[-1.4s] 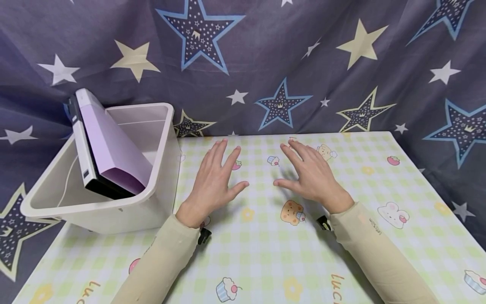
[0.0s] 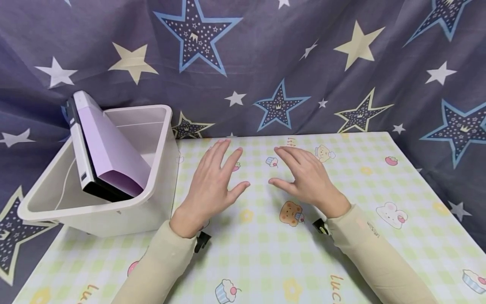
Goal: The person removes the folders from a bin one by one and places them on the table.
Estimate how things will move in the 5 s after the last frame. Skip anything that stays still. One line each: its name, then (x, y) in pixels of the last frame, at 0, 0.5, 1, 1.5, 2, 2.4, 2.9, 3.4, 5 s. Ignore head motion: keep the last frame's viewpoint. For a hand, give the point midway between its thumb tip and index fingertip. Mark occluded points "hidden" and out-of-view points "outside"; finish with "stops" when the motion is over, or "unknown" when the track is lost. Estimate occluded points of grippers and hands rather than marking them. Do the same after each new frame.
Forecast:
left hand: (239, 167) (239, 164) (235, 163) (224, 159) (210, 153) (199, 149) (182, 142) (156, 136) unknown
right hand: (266, 165) (263, 165) (254, 163) (244, 160) (234, 157) (227, 156) (218, 154) (205, 153) (175, 149)

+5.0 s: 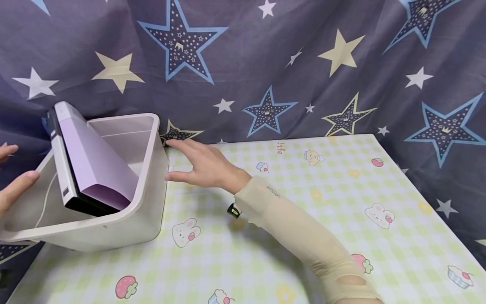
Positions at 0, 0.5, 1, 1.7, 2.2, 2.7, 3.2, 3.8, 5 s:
white plastic bin: (89, 189) (89, 189) (89, 189) (90, 187) (91, 187) (103, 179) (113, 172) (123, 165) (126, 164)
right hand: (163, 159) (150, 157) (144, 159) (138, 161) (140, 161) (150, 155) (158, 149) (166, 143) (169, 143)

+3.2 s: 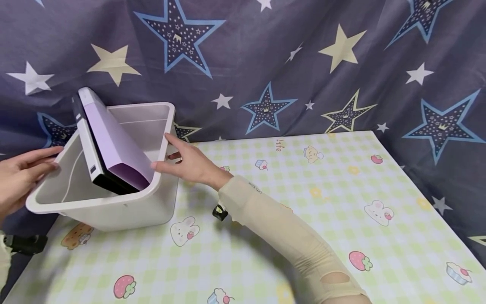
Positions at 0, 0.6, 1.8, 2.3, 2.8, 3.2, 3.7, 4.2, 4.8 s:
white plastic bin: (109, 171) (119, 164) (122, 163) (125, 164) (130, 163) (137, 163) stops
left hand: (59, 154) (73, 146) (74, 150) (76, 150) (83, 149) (89, 150) (91, 149) (90, 149) (84, 157)
right hand: (155, 148) (164, 141) (166, 141) (170, 141) (176, 141) (181, 141) (184, 141) (185, 141) (193, 138)

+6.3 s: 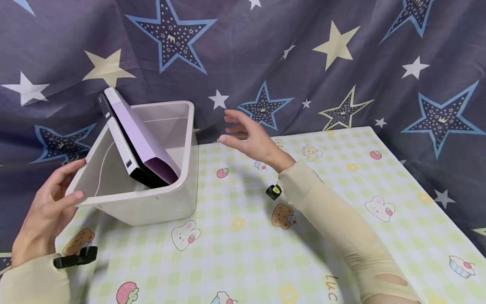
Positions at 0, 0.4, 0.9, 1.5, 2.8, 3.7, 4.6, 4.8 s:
lilac folder: (141, 137) (141, 137) (141, 137) (141, 137) (141, 137) (143, 136) (149, 130) (151, 130)
right hand: (218, 125) (216, 123) (209, 121) (195, 122) (149, 128) (133, 142) (142, 137) (144, 136)

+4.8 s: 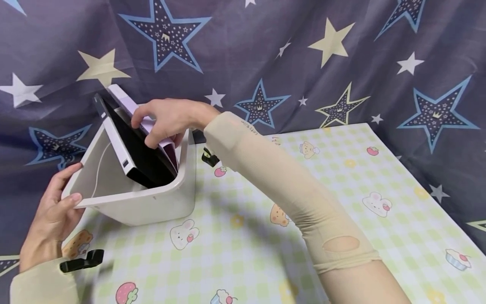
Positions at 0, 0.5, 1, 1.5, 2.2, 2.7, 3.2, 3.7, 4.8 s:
lilac folder: (147, 130) (148, 130) (148, 130) (150, 129) (158, 122) (164, 120) (166, 116) (175, 111) (190, 111)
right hand: (140, 137) (143, 135) (147, 133) (150, 132) (161, 118) (171, 117) (182, 115) (193, 118) (213, 121)

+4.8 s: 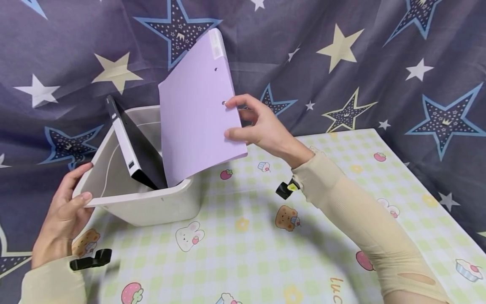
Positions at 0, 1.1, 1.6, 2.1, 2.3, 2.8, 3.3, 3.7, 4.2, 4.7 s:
lilac folder: (200, 111) (216, 111) (222, 115) (232, 124) (238, 126) (247, 130) (255, 136) (259, 142) (260, 145) (258, 151)
right hand: (222, 122) (250, 126) (261, 129) (274, 136) (281, 138) (291, 143) (300, 149) (304, 152) (303, 155) (297, 159)

